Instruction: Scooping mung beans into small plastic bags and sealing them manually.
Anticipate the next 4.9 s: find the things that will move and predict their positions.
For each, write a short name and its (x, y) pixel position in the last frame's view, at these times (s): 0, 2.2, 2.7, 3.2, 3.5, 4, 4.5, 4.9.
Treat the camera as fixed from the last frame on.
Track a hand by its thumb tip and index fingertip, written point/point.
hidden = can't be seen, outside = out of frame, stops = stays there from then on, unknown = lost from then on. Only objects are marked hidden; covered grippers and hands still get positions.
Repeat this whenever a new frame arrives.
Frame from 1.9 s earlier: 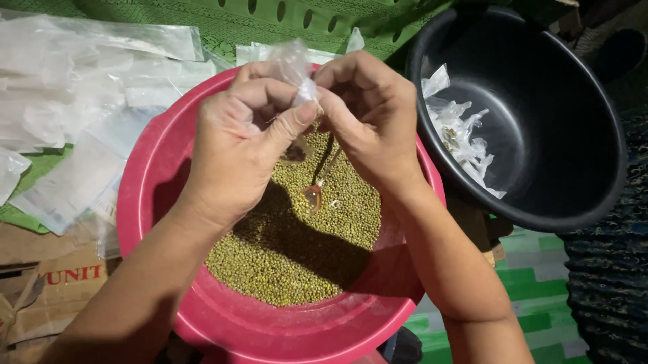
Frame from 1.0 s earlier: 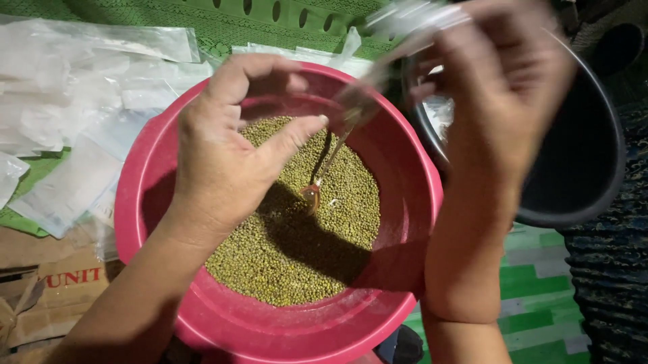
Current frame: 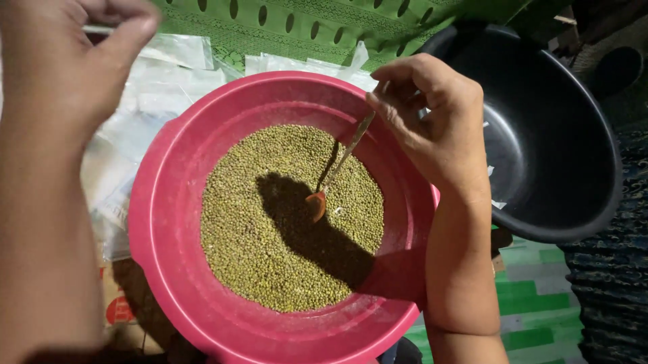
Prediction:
empty clear plastic bag: hidden hidden hidden hidden hidden (96, 107) (326, 99) (317, 58)
left hand: (158, 20)/(159, 11) (119, 122)/(120, 117) (126, 61)/(117, 59) unknown
right hand: (374, 91)/(375, 84) (318, 125)/(325, 118) (316, 124)/(320, 114) (317, 127)/(322, 118) (316, 126)/(319, 119) (314, 127)/(315, 121) (318, 134)/(335, 33) (357, 90)/(357, 77)

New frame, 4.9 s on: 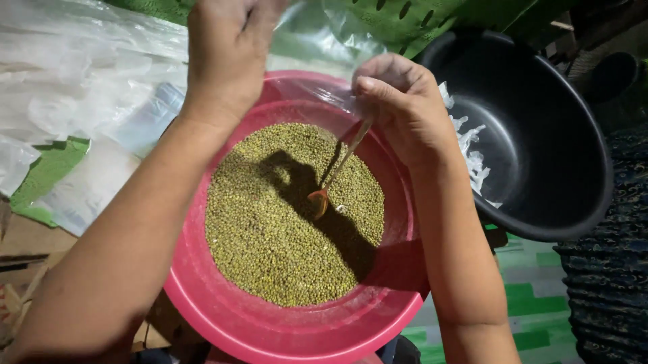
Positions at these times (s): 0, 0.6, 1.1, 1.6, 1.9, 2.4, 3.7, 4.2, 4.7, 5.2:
empty clear plastic bag: (319, 56) (306, 141) (336, 120) (310, 156) (317, 175) (333, 184) (305, 205) (291, 210) (302, 147) (313, 125)
left hand: outside/(271, 33) (336, 84)/(339, 59) (335, 85)/(323, 67) (340, 73)/(329, 89) (334, 63)/(321, 112) (340, 76)/(326, 119) (326, 70)/(323, 115) (325, 68)/(306, 120) (354, 94)/(357, 89) (339, 102)/(323, 100)
right hand: (357, 87)/(357, 75) (342, 94)/(337, 87) (344, 84)/(350, 92) (334, 87)/(337, 98) (302, 115)/(340, 132) (338, 96)/(352, 127) (324, 98)/(347, 132) (302, 129)/(330, 150) (368, 71)/(375, 100) (346, 95)/(348, 97)

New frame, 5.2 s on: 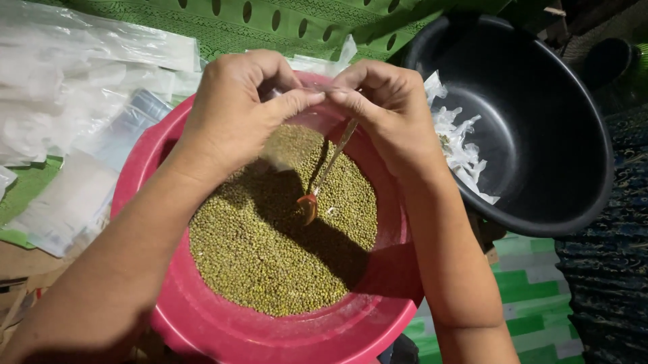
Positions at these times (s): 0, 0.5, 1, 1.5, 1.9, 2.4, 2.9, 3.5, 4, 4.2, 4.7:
empty clear plastic bag: (294, 126) (294, 128) (288, 140) (295, 139) (308, 124) (307, 180) (299, 213) (295, 210) (293, 201) (292, 211) (278, 153)
left hand: (320, 101)/(303, 99) (317, 84)/(315, 84) (320, 79)/(308, 85) (296, 53)/(290, 92) (317, 64)/(309, 95) (306, 67)/(310, 121) (302, 71)/(291, 127) (300, 64)/(305, 121) (303, 65)/(301, 121) (310, 67)/(316, 130) (274, 31)/(280, 82)
right hand: (326, 94)/(328, 95) (323, 85)/(324, 80) (324, 81)/(331, 94) (314, 91)/(318, 92) (328, 71)/(335, 105) (296, 107)/(317, 132) (294, 126)/(310, 145) (294, 120)/(317, 146) (292, 126)/(319, 148) (297, 126)/(317, 143) (337, 95)/(349, 98)

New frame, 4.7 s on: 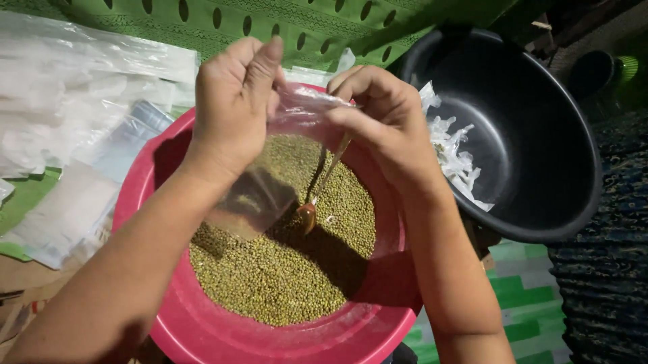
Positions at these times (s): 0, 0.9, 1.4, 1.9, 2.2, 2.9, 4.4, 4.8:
empty clear plastic bag: (275, 162) (270, 158) (294, 155) (307, 101) (319, 103) (308, 93) (313, 97) (317, 99)
left hand: (272, 45)/(277, 93) (281, 62)/(280, 86) (328, 107)/(315, 111) (317, 67)/(276, 60) (330, 107)/(327, 112) (313, 98)/(318, 105) (316, 104)/(317, 103) (321, 107)/(316, 83)
right hand: (333, 106)/(344, 109) (312, 126)/(308, 121) (330, 98)/(335, 94) (326, 104)/(332, 110) (319, 111)/(328, 111) (324, 103)/(322, 99) (328, 102)/(326, 100) (328, 96)/(326, 100)

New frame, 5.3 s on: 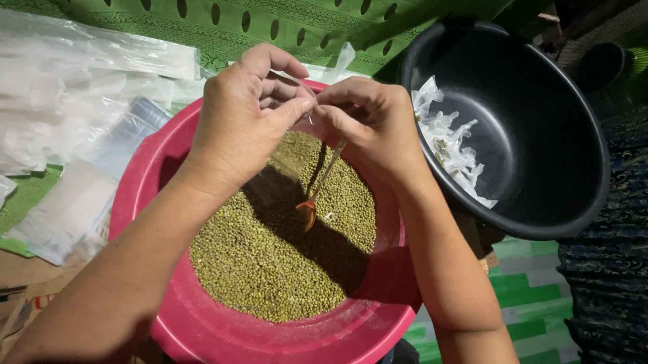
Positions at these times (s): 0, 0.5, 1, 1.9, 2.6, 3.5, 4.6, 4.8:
empty clear plastic bag: (289, 147) (287, 151) (280, 150) (277, 154) (284, 161) (288, 163) (290, 164) (292, 160)
left hand: (313, 100)/(304, 79) (307, 100)/(304, 82) (310, 104)/(311, 106) (312, 105)/(313, 106) (302, 107)/(304, 108) (302, 113)/(297, 119) (307, 114)/(299, 118) (302, 109)/(295, 115)
right hand: (314, 112)/(311, 106) (324, 106)/(315, 106) (308, 112)/(313, 110) (315, 107)/(315, 109) (309, 108)/(308, 110) (313, 114)/(302, 113) (321, 111)/(311, 115) (327, 108)/(319, 111)

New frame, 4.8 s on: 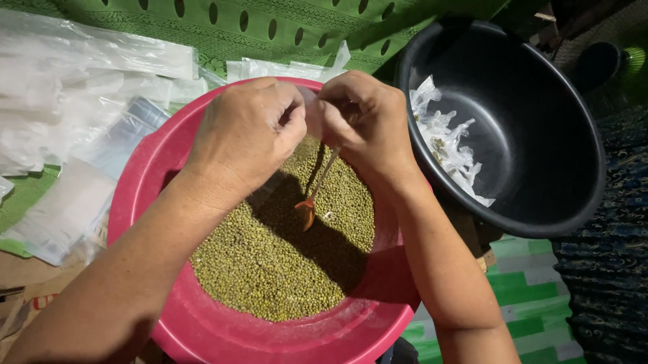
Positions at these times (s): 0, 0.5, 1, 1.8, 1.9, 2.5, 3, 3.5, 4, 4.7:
empty clear plastic bag: (291, 160) (285, 151) (286, 165) (291, 166) (283, 168) (293, 162) (297, 141) (292, 152) (303, 167) (307, 170)
left hand: (300, 109)/(293, 115) (304, 108)/(309, 105) (303, 109)/(302, 109) (296, 111)/(294, 116) (293, 107)/(291, 113) (296, 112)/(295, 113) (310, 104)/(313, 105) (310, 105)/(307, 109) (322, 112)/(320, 107) (305, 86)/(286, 124)
right hand: (325, 108)/(318, 110) (319, 101)/(313, 105) (311, 111)/(305, 113) (319, 113)/(312, 116) (324, 109)/(317, 109) (329, 108)/(320, 109) (357, 80)/(351, 84) (323, 103)/(325, 89) (340, 85)/(346, 119) (333, 89)/(338, 132)

